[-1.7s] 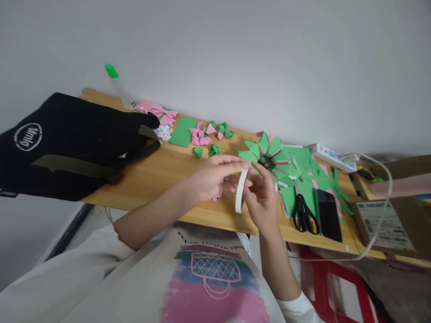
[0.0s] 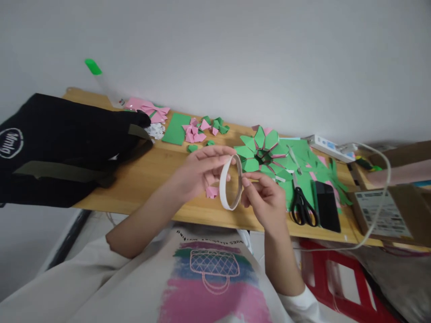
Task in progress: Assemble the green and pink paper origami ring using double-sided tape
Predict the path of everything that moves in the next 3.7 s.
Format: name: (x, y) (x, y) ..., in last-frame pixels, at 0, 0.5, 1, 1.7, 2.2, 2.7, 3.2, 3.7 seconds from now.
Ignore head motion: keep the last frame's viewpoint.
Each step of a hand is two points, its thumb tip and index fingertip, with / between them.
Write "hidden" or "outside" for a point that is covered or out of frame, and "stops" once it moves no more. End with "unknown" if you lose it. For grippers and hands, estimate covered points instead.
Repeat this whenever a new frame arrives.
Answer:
white double-sided tape roll: (231, 182) (236, 178) (240, 182) (239, 171) (248, 189) (247, 192) (245, 187) (239, 190)
left hand: (236, 163)/(234, 155) (241, 154)/(237, 152) (245, 158)/(234, 174) (245, 182)/(248, 162) (256, 201)/(260, 168) (250, 199)/(255, 173) (246, 199)/(251, 173) (247, 202)/(259, 177)
right hand: (242, 181)/(239, 179) (241, 203)/(231, 198) (245, 191)/(242, 174) (248, 182)/(256, 155) (269, 183)/(267, 162) (262, 187)/(268, 178) (247, 181)/(255, 177) (245, 178)/(260, 156)

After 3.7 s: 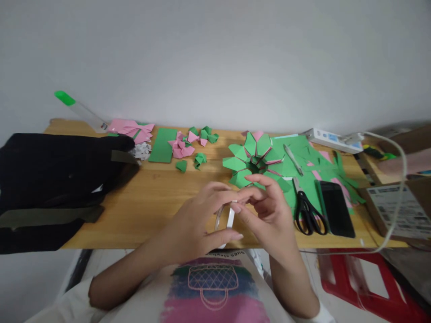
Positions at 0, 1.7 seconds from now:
white double-sided tape roll: (225, 223) (201, 220)
black-handled scissors: (306, 210) (361, 225)
left hand: (237, 232)/(247, 203) (209, 234)/(209, 189)
right hand: (231, 206)/(245, 179) (341, 248)/(305, 235)

